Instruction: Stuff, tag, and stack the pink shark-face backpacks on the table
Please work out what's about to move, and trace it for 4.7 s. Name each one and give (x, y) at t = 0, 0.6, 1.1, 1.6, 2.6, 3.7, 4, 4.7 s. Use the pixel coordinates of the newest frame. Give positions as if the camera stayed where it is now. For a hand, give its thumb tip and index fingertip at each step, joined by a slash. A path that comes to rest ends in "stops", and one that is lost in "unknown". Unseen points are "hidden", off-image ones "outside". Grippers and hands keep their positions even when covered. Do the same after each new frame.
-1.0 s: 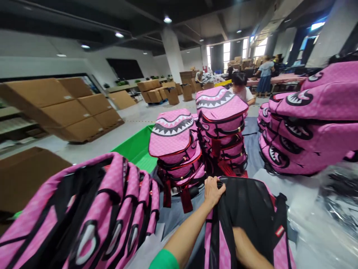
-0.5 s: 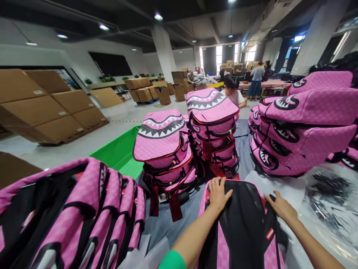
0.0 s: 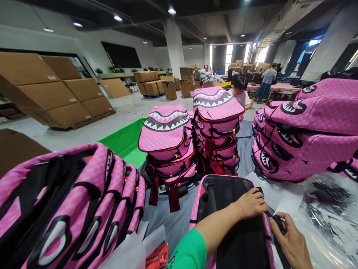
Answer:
pink shark-face backpack: (234, 235) (231, 234) (227, 220) (231, 237) (233, 235) (232, 244) (232, 238) (228, 229)
right hand: (269, 220)/(273, 219) (242, 195)/(244, 193) (236, 189)/(237, 178) (243, 212)/(241, 200) (230, 233)/(232, 213) outside outside (233, 207)/(230, 205)

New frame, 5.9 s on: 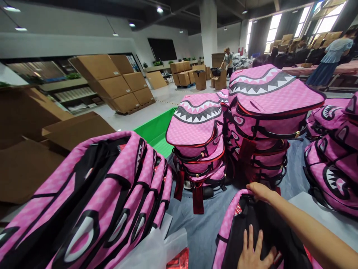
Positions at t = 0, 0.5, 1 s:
pink shark-face backpack: (263, 250) (263, 246) (270, 253)
right hand: (249, 196)/(249, 193) (249, 191)/(249, 191) (260, 203)/(252, 197)

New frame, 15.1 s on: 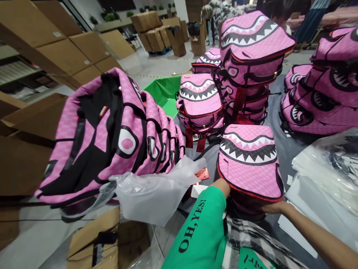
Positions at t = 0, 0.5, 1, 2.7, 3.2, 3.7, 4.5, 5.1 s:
pink shark-face backpack: hidden hidden (252, 172) hidden hidden (252, 180) (287, 193) (280, 197)

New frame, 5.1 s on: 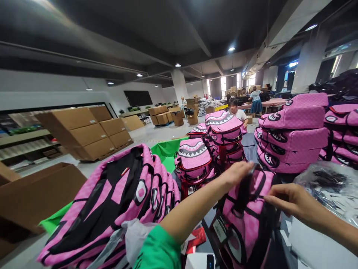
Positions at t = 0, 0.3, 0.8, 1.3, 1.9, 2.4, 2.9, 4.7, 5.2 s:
pink shark-face backpack: (249, 217) (251, 223) (252, 207) (250, 212) (248, 208) (248, 208) (248, 208) (255, 227) (254, 222)
translucent white wrapping sheet: hidden hidden outside outside outside (289, 264) (246, 180) (274, 237) (272, 236)
left hand: (260, 163)/(253, 176) (263, 175)/(255, 184) (256, 158)/(241, 169) (250, 173)/(242, 168) outside (285, 257)/(286, 247) (227, 163)/(221, 171) (242, 232)/(250, 225) (260, 257)/(256, 226)
right hand: (259, 200)/(273, 211) (249, 210)/(266, 222) (311, 203)/(309, 212) outside outside (311, 262)/(307, 238) (242, 158)/(252, 162) unknown

